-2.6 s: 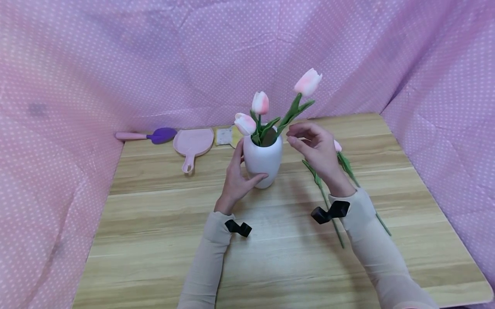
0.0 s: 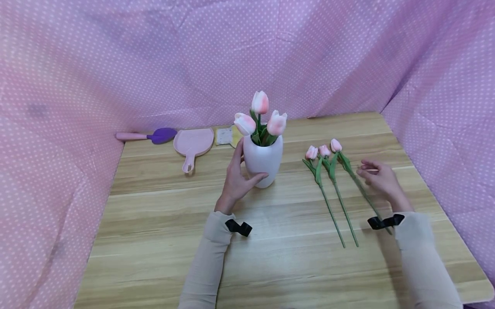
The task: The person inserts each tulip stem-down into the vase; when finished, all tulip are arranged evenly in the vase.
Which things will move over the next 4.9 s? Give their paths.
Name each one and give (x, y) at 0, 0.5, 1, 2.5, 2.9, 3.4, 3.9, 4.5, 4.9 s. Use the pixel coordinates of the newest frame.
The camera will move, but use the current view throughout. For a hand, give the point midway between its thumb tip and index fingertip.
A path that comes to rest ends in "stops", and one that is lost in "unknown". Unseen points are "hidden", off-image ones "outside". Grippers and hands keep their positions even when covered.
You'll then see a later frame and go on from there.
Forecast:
pink and white tulip: (354, 179) (354, 179) (355, 179) (366, 180) (371, 181) (375, 181) (377, 178) (387, 169) (389, 160)
right hand: (361, 166) (354, 176) (355, 178) (365, 183) (371, 182) (374, 182) (375, 179) (383, 170) (386, 160)

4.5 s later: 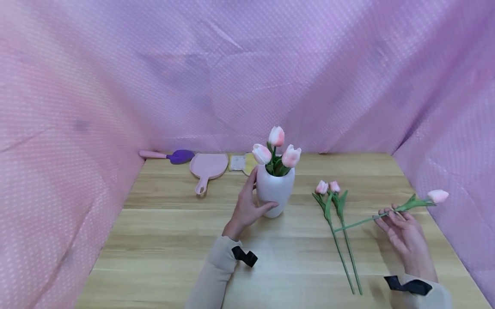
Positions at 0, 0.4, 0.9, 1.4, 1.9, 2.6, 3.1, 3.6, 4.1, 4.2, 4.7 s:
pink and white tulip: (395, 210) (398, 201) (396, 183) (384, 166) (375, 153) (368, 146) (359, 141) (351, 138) (347, 134) (347, 135) (320, 141)
right hand: (394, 212) (397, 202) (394, 185) (382, 167) (370, 155) (356, 145) (346, 141) (331, 142) (318, 147) (315, 148) (300, 158)

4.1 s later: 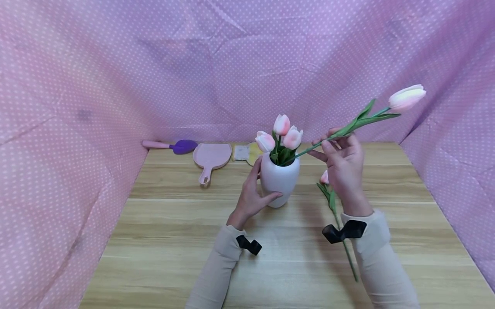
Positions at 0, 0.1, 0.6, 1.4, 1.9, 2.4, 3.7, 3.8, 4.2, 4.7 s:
pink and white tulip: (357, 124) (356, 125) (328, 130) (313, 137) (307, 144) (298, 149) stops
right hand: (326, 137) (322, 138) (306, 148) (305, 153) (302, 158) (308, 160) (377, 181) (379, 184) (378, 195) (364, 202)

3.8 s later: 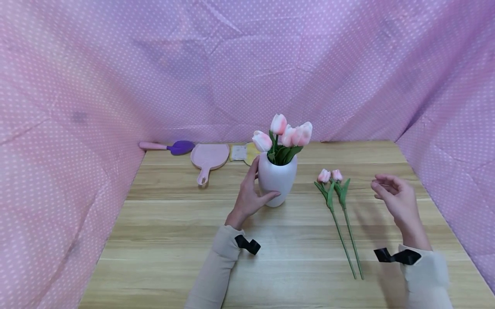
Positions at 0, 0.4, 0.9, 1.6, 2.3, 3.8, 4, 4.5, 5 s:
pink tulip: (346, 215) (346, 215) (346, 215) (346, 215) (347, 215) (365, 211) (366, 211) (370, 211) (373, 208)
right hand: (375, 181) (375, 192) (361, 200) (348, 204) (346, 210) (364, 209) (366, 209) (372, 209) (375, 207)

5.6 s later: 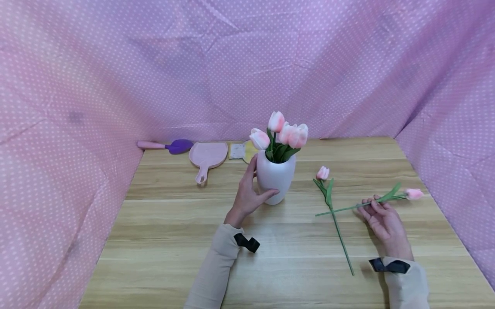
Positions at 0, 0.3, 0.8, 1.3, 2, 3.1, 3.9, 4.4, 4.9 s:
pink tulip: (374, 202) (379, 197) (388, 187) (391, 169) (379, 148) (368, 135) (374, 131) (367, 130) (360, 131)
right hand: (376, 202) (381, 197) (390, 187) (391, 169) (376, 148) (359, 131) (358, 128) (340, 135) (331, 137)

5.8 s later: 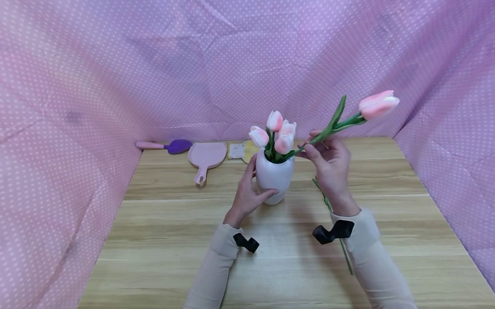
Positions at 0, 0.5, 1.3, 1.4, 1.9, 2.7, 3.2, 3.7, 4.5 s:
pink tulip: (334, 129) (329, 129) (315, 136) (314, 136) (306, 138) stops
right hand: (307, 139) (317, 136) (303, 142) (301, 143) (295, 151) (317, 153) (347, 160) (354, 180) (338, 201)

